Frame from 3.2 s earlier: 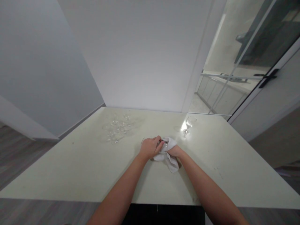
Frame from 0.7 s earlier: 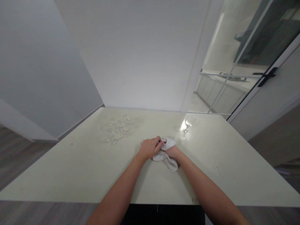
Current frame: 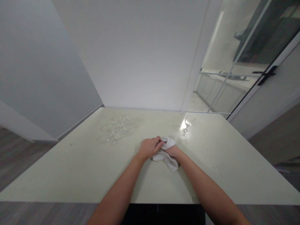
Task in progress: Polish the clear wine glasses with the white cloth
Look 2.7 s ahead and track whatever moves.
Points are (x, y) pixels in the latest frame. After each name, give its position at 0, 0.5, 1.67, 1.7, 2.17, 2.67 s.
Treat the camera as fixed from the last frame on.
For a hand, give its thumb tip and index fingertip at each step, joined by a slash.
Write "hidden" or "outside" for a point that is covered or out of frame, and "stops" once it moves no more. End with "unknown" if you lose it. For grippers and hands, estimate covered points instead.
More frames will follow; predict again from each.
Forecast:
white cloth: (167, 153) (166, 153) (166, 152) (166, 152) (168, 145) (162, 146)
clear wine glass: (154, 144) (153, 141) (153, 141) (153, 141) (151, 142) (153, 132)
left hand: (163, 143)/(160, 143) (164, 144)/(161, 138) (162, 140)/(158, 140) (163, 140)/(158, 140) (154, 133)/(155, 140) (154, 133)/(155, 130)
right hand: (157, 146)/(155, 147) (158, 145)/(158, 145) (158, 144)/(156, 146) (158, 145)/(156, 147) (161, 142)/(159, 136) (149, 148)/(149, 136)

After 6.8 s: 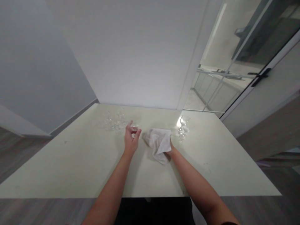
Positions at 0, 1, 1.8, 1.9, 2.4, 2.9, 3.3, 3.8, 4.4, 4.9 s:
white cloth: (159, 143) (158, 141) (161, 139) (161, 140) (161, 140) (165, 140) (163, 139) (161, 139) (157, 141) (157, 151)
clear wine glass: (134, 131) (160, 137) hidden hidden hidden (161, 139) (156, 137) (157, 139) (163, 132) (156, 135)
left hand: (140, 130)/(134, 124) (158, 136)/(161, 135) (162, 144)/(161, 136) (160, 140)/(162, 137) (159, 137)/(159, 139) (160, 138)/(160, 139) (157, 137)/(155, 135) (156, 137)/(155, 138) (157, 140)/(157, 139) (156, 135)/(153, 131)
right hand: (165, 133)/(158, 135) (160, 134)/(162, 132) (166, 131)/(167, 131) (165, 132)/(166, 131) (166, 132)/(166, 131) (168, 129)/(169, 130) (168, 129)/(168, 130) (165, 131)/(166, 130) (159, 135)/(158, 134) (154, 144)/(153, 140)

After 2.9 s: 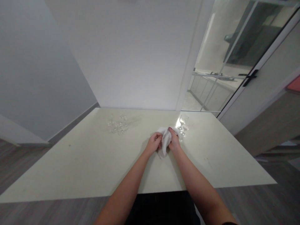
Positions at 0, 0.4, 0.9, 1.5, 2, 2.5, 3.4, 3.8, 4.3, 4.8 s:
white cloth: (166, 139) (164, 139) (162, 138) (159, 140) (159, 150) (163, 156) (161, 148) (159, 152) stops
clear wine glass: (162, 139) (158, 137) (158, 139) (164, 132) (157, 135) (156, 138) (157, 135) stops
left hand: (161, 137)/(161, 138) (159, 137)/(157, 135) (157, 137)/(156, 138) (158, 139)/(159, 138) (158, 134)/(154, 131) (158, 138)/(156, 132) (158, 135)/(156, 130) (156, 134)/(157, 130) (154, 132)/(155, 130) (157, 134)/(156, 129)
right hand: (169, 129)/(169, 130) (169, 128)/(169, 129) (166, 130)/(167, 130) (160, 134)/(160, 134) (156, 143)/(155, 140) (155, 148)/(154, 145) (157, 141)/(154, 140) (155, 143)/(153, 142) stops

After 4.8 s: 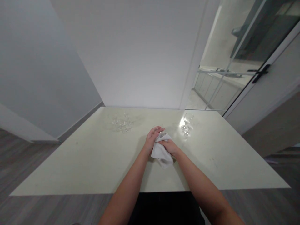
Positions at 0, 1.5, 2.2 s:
white cloth: (162, 151) (168, 149) (170, 145)
clear wine glass: (160, 134) (166, 139) (160, 137)
left hand: (161, 133)/(160, 128) (170, 144)/(166, 129) (168, 142)/(165, 127)
right hand: (157, 142)/(157, 140) (164, 135)/(164, 135) (170, 130)/(162, 132)

